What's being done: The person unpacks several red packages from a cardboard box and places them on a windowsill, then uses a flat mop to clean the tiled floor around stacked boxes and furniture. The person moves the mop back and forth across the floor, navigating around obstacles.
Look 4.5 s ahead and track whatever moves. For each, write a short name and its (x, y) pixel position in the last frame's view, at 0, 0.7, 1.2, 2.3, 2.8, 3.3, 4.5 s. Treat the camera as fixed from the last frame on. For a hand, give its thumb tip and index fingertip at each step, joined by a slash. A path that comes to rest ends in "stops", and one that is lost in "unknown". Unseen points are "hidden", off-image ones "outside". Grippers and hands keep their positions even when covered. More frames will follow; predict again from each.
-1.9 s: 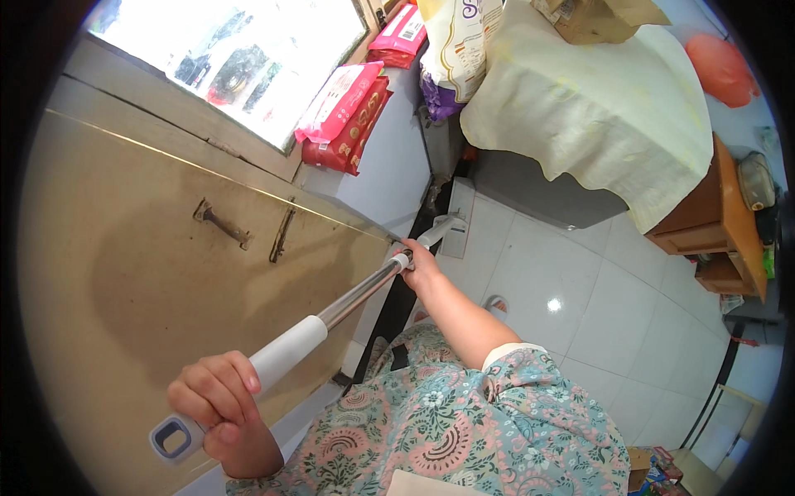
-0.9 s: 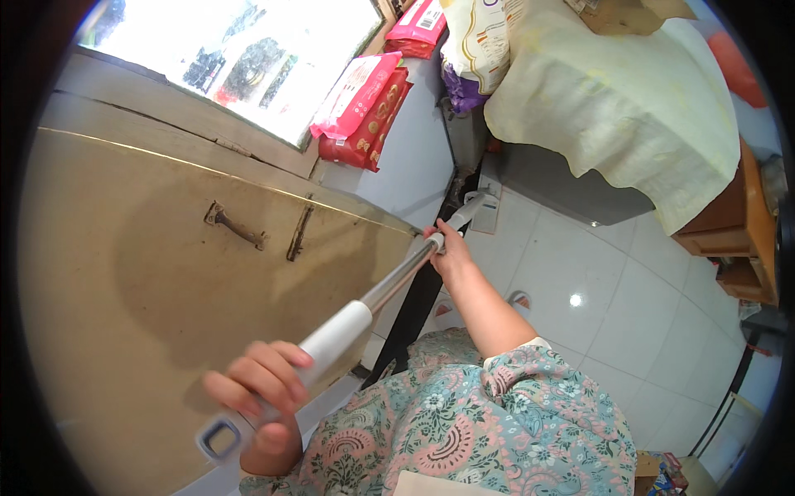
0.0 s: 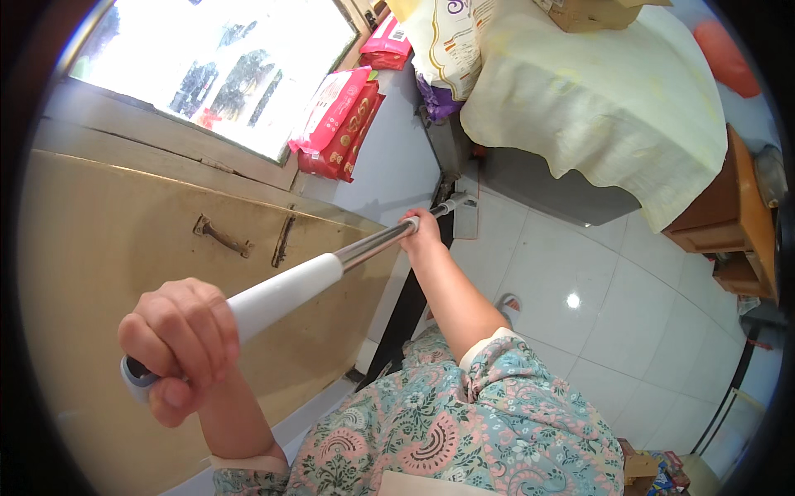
flat mop with white grip and steel pole: (376, 244) (395, 290) (340, 307) (371, 297) (504, 295) (583, 389) (514, 461)
left hand: (191, 403)/(177, 380) (165, 431)/(158, 395) (149, 447)/(142, 433) (139, 384)/(139, 371) (312, 473)/(261, 439) outside outside
right hand: (412, 211)/(414, 215) (439, 250)/(439, 251) (380, 259)/(380, 262) (427, 255)/(425, 257) (507, 258)/(505, 260) (560, 319)/(559, 319) (492, 381)/(494, 381)

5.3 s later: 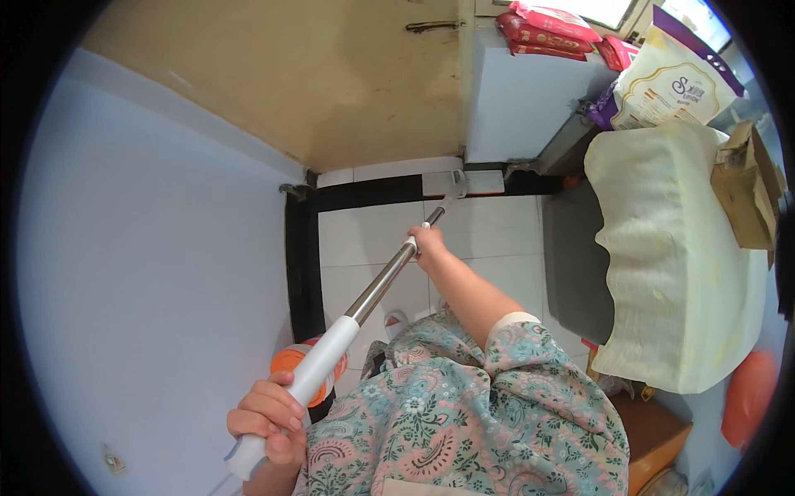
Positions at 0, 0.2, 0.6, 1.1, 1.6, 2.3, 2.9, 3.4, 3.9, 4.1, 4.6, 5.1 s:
flat mop with white grip and steel pole: (384, 280) (387, 283) (319, 389) (245, 398) (252, 408) (329, 460) (397, 448) outside outside outside (492, 486) outside
left hand: (276, 426)/(268, 428) (276, 437)/(265, 437) outside outside outside outside outside outside outside outside outside outside
right hand: (409, 229)/(417, 226) (409, 235)/(416, 233) (347, 330)/(357, 319) (301, 343)/(269, 331) (278, 368)/(269, 369) (381, 406)/(373, 400) (426, 373)/(419, 369) (476, 429)/(477, 425) (494, 471)/(497, 470) (529, 454)/(534, 452) (519, 437)/(520, 434) (439, 470)/(440, 468)

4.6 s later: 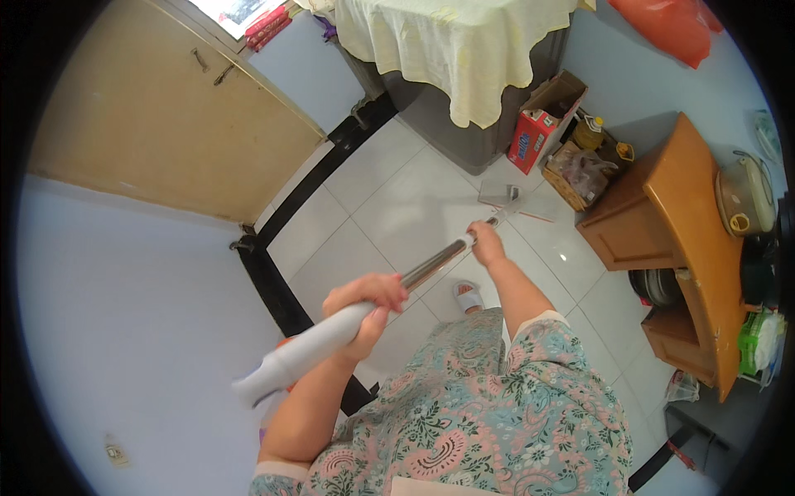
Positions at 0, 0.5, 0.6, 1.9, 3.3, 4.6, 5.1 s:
flat mop with white grip and steel pole: (435, 263) (338, 374) (361, 333) (370, 319) (327, 414) outside (401, 487)
left hand: (385, 308)/(385, 306) (259, 461)/(262, 449) (273, 422)/(276, 412) (362, 392)/(354, 385) (336, 461)/(328, 459) outside outside
right hand: (474, 235)/(469, 231) (402, 318)/(401, 315) (429, 282)/(425, 280) (384, 269)/(374, 270) (326, 369)/(318, 377) (432, 468)/(429, 476) (390, 434)/(388, 441)

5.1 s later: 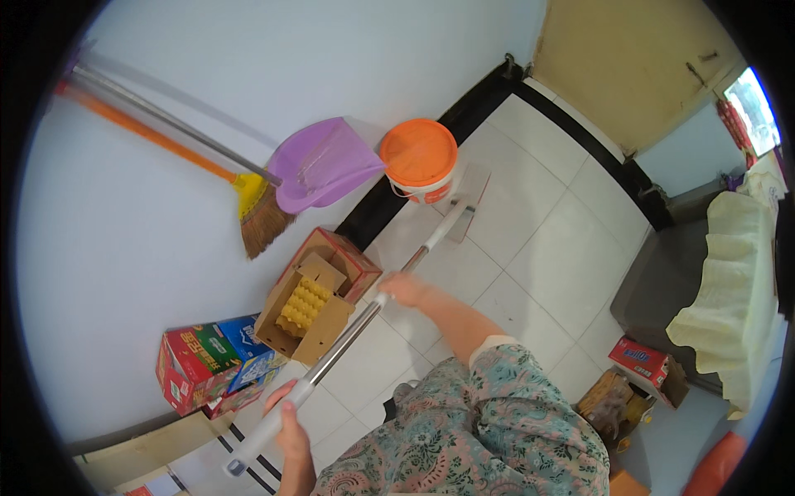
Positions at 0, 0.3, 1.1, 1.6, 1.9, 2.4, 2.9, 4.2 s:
flat mop with white grip and steel pole: (347, 339) (422, 226) (328, 394) (265, 413) (273, 369) (307, 410) (284, 370) (279, 431)
left hand: (288, 401)/(287, 389) (387, 269)/(379, 251) (258, 451)/(264, 441) (215, 485)/(209, 479) (219, 441)/(215, 435) (216, 484)/(206, 466) (229, 460)/(226, 455) outside
right hand: (394, 292)/(381, 291) (455, 204)/(445, 194) (393, 358)/(389, 349) (327, 361)/(316, 354) (328, 327)/(316, 321) (370, 366)/(360, 360) (330, 317)/(322, 313) (330, 370)/(320, 367)

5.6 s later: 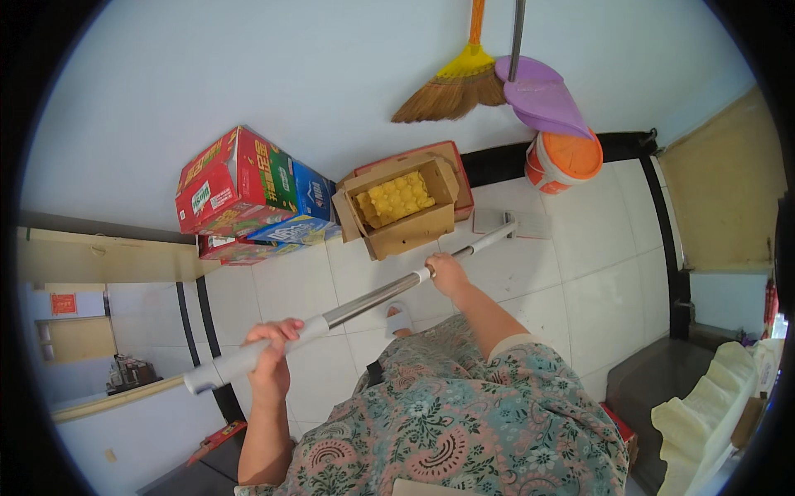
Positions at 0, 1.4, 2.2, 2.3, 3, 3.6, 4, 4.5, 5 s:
flat mop with white grip and steel pole: (376, 296) (493, 283) (615, 246) (615, 267) (396, 360) (538, 387) (583, 441) (454, 488) outside
left hand: (279, 342)/(281, 338) (440, 385)/(421, 351) (671, 296)/(666, 259) (674, 324)/(673, 284) (251, 445)/(275, 430) (508, 487)/(513, 468) outside outside outside
right hand: (435, 268)/(431, 267) (529, 250)/(525, 243) (590, 241)/(595, 236) (586, 263)/(594, 258) (432, 333)/(439, 329) (544, 348)/(546, 340) (572, 400)/(582, 394) (467, 426)/(474, 421) (494, 445)/(495, 442)

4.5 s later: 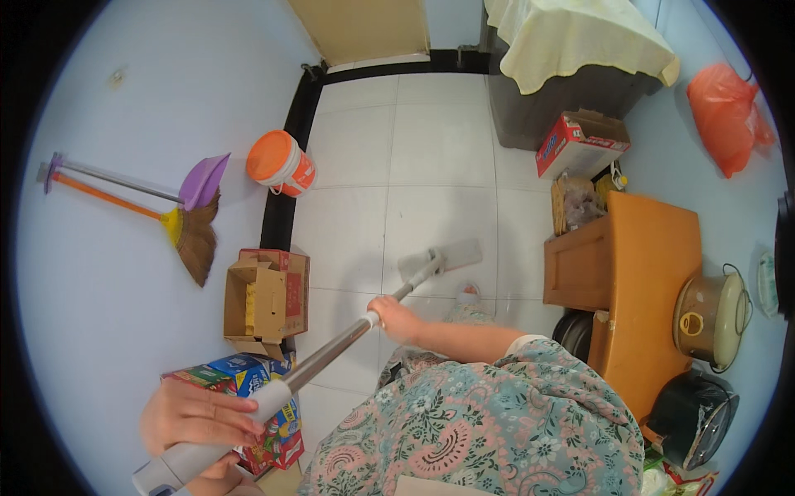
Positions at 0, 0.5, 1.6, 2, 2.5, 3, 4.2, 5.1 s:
flat mop with white grip and steel pole: (332, 351) (352, 339) (406, 229) (408, 110) (493, 14) (508, 21) (370, 89) (434, 143)
open plain brown cardboard box: outside outside outside outside outside outside (349, 11) (455, 45)
left hand: (246, 452)/(248, 430) (273, 479)/(256, 460) (381, 244)/(346, 237) (284, 84)/(273, 110) outside outside/(513, 2) (352, 23)/(342, 26) (426, 83)/(405, 63)
right hand: (381, 317)/(372, 309) (397, 294)/(389, 293) (430, 243)/(416, 228) (437, 164)/(423, 161) outside outside (386, 42)/(374, 50) (430, 25)/(424, 52)

